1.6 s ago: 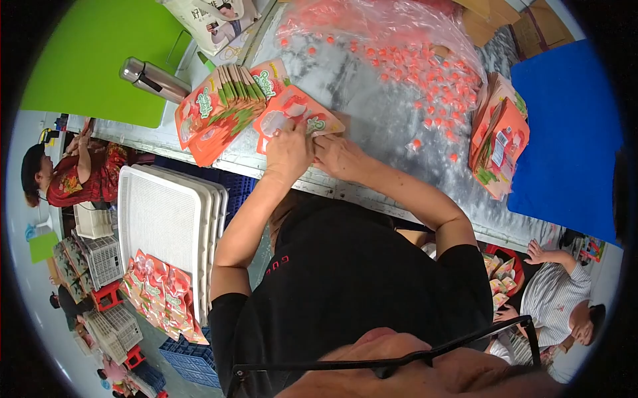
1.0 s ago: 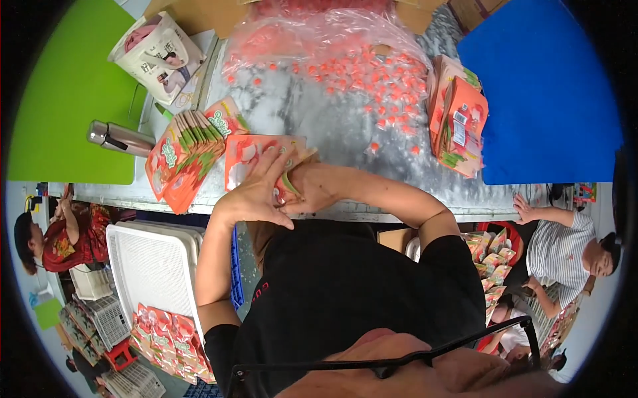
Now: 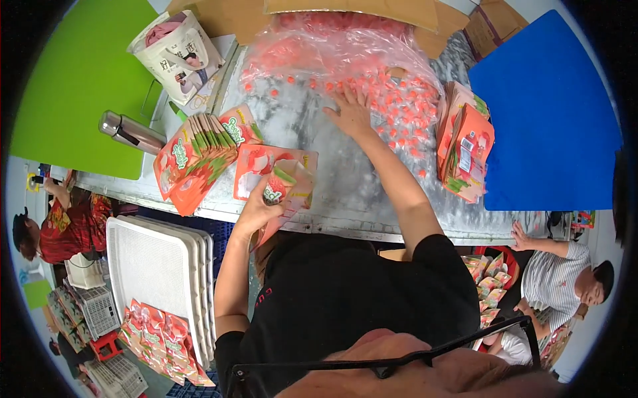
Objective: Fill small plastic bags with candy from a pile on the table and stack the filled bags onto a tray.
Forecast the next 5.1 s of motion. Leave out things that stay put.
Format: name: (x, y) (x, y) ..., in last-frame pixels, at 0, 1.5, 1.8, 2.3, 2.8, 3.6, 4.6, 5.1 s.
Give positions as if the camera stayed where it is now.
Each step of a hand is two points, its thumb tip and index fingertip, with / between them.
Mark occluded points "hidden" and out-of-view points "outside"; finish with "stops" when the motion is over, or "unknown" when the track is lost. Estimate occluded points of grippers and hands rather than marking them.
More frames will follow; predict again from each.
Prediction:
orange-red candy pouch: (277, 197) (259, 200) (264, 199) (298, 189) (296, 187) (273, 194) (274, 199) (285, 199)
handful of wrapped pink candies: (347, 93) hidden (331, 168) (332, 167) hidden hidden hidden hidden
handful of wrapped pink candies: hidden hidden hidden hidden hidden hidden (340, 156) (337, 194)
left hand: (283, 208)/(281, 172) (265, 219)/(250, 182) (272, 220)/(258, 184) (298, 208)/(284, 170) (303, 206)/(285, 170) (286, 210)/(253, 185) (288, 211)/(256, 185) (294, 216)/(264, 187)
right hand: (326, 107)/(335, 91) (324, 183)/(316, 153) (329, 178)/(329, 167) (338, 136)/(332, 145) (307, 169)/(297, 159) (307, 132)/(307, 111) (363, 133)/(354, 124) (338, 204)/(327, 177)

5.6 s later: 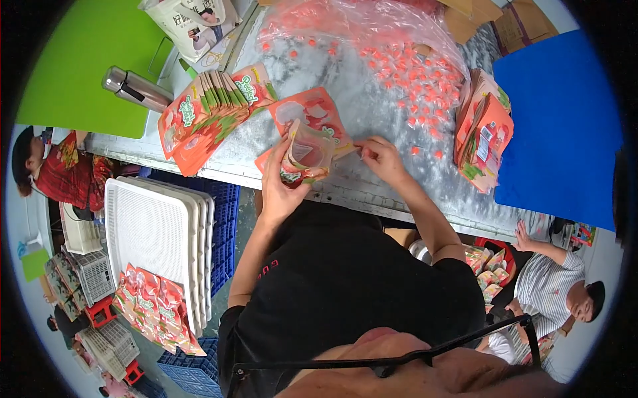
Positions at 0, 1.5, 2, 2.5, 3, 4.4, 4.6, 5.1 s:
orange-red candy pouch: (306, 157) (290, 155) (286, 157) (288, 158) (295, 159) (314, 165) (302, 161) (325, 158)
handful of wrapped pink candies: hidden (404, 107) (374, 146) (374, 146) (373, 144) (380, 168) (395, 151) (353, 134)
left hand: (309, 178)/(288, 141) (306, 170)/(278, 143) (302, 171)/(272, 143) (303, 173)/(275, 144) (309, 175)/(283, 146) (322, 186)/(297, 146) (321, 182)/(292, 145) (339, 180)/(313, 139)
right hand: (365, 154)/(359, 143) (385, 121)/(395, 103) (416, 139)/(401, 127) (383, 162)/(394, 134) (363, 151)/(373, 129) (375, 166)/(379, 165) (393, 141)/(395, 148) (372, 110)/(354, 106)

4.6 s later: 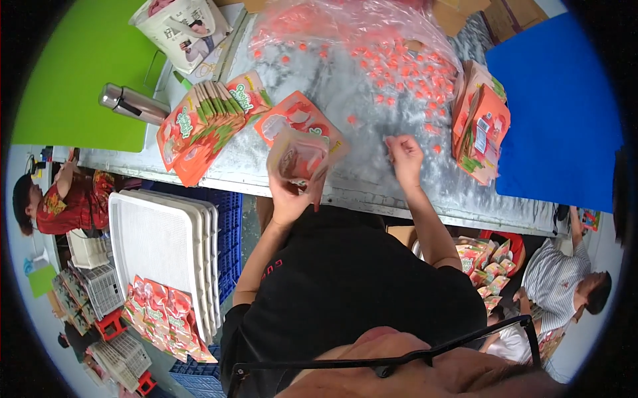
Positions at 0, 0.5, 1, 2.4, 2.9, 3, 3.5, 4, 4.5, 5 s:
orange-red candy pouch: (299, 165) (318, 162) (311, 159) (308, 168) (277, 175) (281, 177) (279, 184) (254, 220) (208, 233) (179, 272)
handful of wrapped pink candies: (392, 148) (345, 135) hidden hidden hidden hidden hidden hidden hidden hidden
left hand: (319, 184)/(288, 150) (337, 182)/(308, 142) (329, 175)/(300, 138) (313, 190)/(302, 189) (296, 181)/(288, 161) (296, 182)/(293, 164) (272, 165)/(279, 158) (250, 182)/(269, 173) (201, 218)/(212, 193) (184, 238)/(189, 205)
right hand: (389, 139)/(392, 145) (362, 110)/(344, 107) (337, 132)/(313, 121) (321, 192)/(320, 186) (316, 157)/(306, 136) (314, 161)/(308, 149) (303, 158)/(298, 151) (296, 148)/(289, 142) (236, 160)/(239, 161) (216, 233)/(188, 210)

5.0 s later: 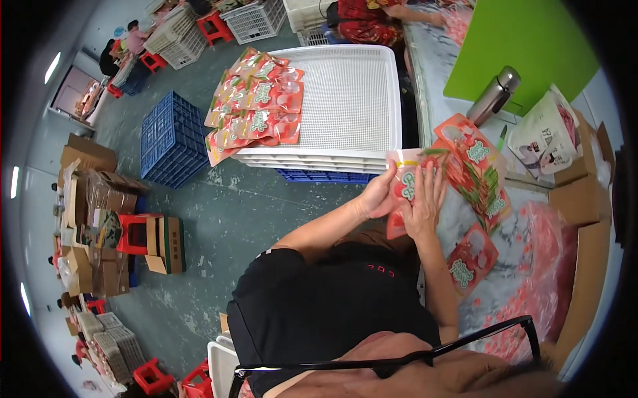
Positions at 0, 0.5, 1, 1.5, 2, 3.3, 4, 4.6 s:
orange-red candy pouch: (410, 186) (273, 118) (258, 119) (259, 115) (309, 125) stops
orange-red candy pouch: (469, 262) (473, 260) (464, 255) (463, 261) (462, 254) (456, 245) (449, 274) (447, 262)
left hand: (392, 159)/(420, 164) (288, 113)/(270, 101) (281, 114)/(275, 99) (285, 113)/(281, 100) (442, 282)/(449, 269) (452, 271)/(448, 267) (427, 284)/(476, 285) (437, 264)/(453, 259)
right hand: (399, 196)/(421, 166) (442, 239)/(454, 224) (463, 270)/(467, 263) (463, 277)/(478, 271) (451, 275)/(477, 271) (442, 284)/(453, 279) (430, 285)/(433, 274) (495, 289)/(509, 292)

